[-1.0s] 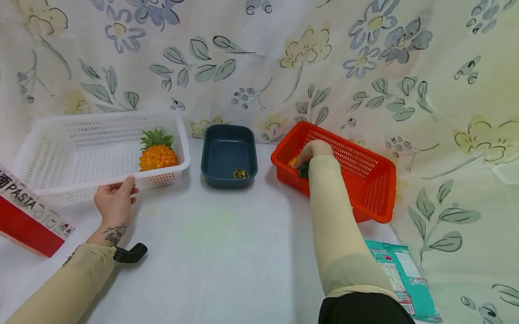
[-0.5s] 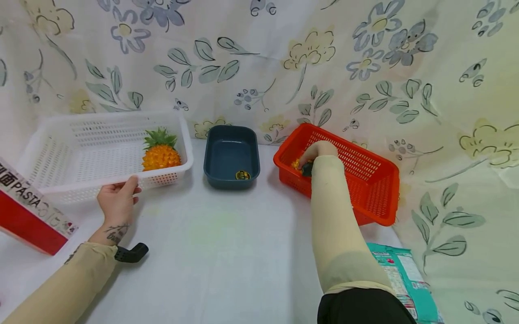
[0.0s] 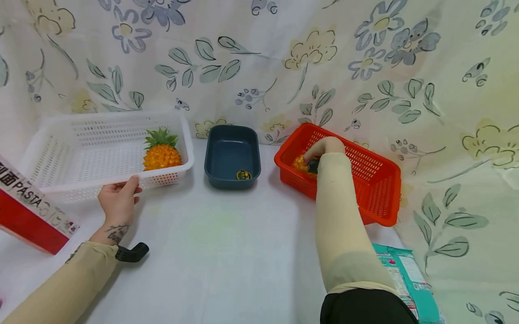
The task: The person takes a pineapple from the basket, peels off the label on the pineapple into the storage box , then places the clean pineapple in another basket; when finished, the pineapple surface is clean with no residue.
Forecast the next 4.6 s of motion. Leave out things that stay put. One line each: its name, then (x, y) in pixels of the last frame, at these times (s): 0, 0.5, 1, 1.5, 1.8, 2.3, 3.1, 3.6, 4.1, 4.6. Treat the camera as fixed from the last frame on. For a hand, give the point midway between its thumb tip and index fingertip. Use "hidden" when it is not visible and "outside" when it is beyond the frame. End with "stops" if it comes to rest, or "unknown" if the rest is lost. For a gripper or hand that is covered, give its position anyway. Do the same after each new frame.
pineapple: (302, 164) (313, 161) (313, 146) (282, 148) (261, 158) (237, 195) (236, 233) stops
left hand: (132, 177) (133, 176) (134, 176) (133, 177) (133, 177) (134, 178) (134, 177) (142, 179) (202, 208) (206, 214)
right hand: (314, 155) (325, 144) (312, 135) (278, 141) (257, 154) (233, 197) (236, 236) (238, 233) (238, 235) (240, 227)

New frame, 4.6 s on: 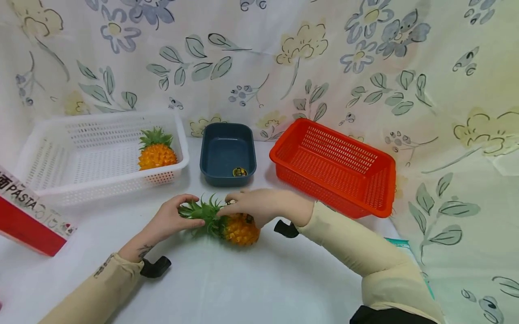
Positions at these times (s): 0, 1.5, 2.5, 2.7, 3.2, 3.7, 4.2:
pineapple: (234, 227) (230, 206) (228, 198) stops
yellow and black sticker label with white back: (249, 219) (249, 219) (249, 219) (238, 186) (237, 186) (237, 185) (239, 177)
left hand: (201, 212) (192, 203) (189, 195) stops
right hand: (235, 224) (244, 204) (245, 179) (245, 176) (240, 179) (241, 177) (244, 173)

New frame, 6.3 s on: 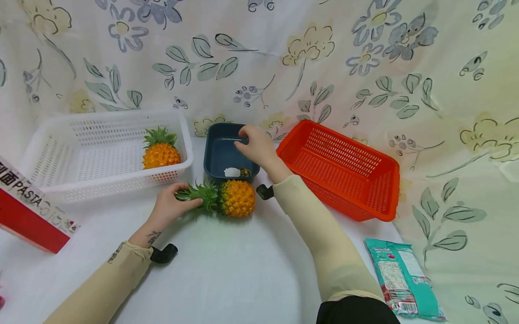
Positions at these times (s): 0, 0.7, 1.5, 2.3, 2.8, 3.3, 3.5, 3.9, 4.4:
pineapple: (232, 199) (232, 198) (231, 199) (231, 201) (234, 202) (232, 201) (230, 203) (223, 213) (207, 228)
left hand: (194, 196) (194, 195) (194, 197) (202, 189) (245, 187) (249, 202) (247, 205) (236, 219) (213, 240)
right hand: (235, 139) (271, 163) (299, 174) stops

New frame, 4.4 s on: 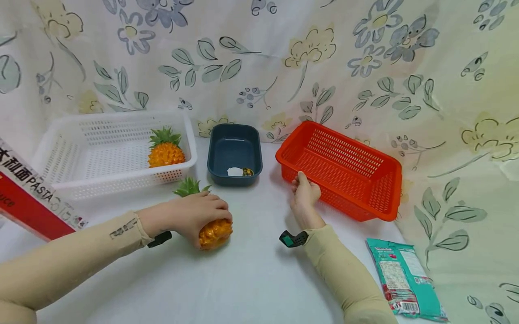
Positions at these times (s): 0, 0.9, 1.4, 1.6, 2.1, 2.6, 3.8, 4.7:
pineapple: (210, 225) (206, 220) (204, 220) (201, 219) (199, 225) (206, 198) (136, 125) (128, 158)
left hand: (216, 237) (217, 213) (211, 218) (207, 219) (205, 228) (211, 201) (143, 119) unknown

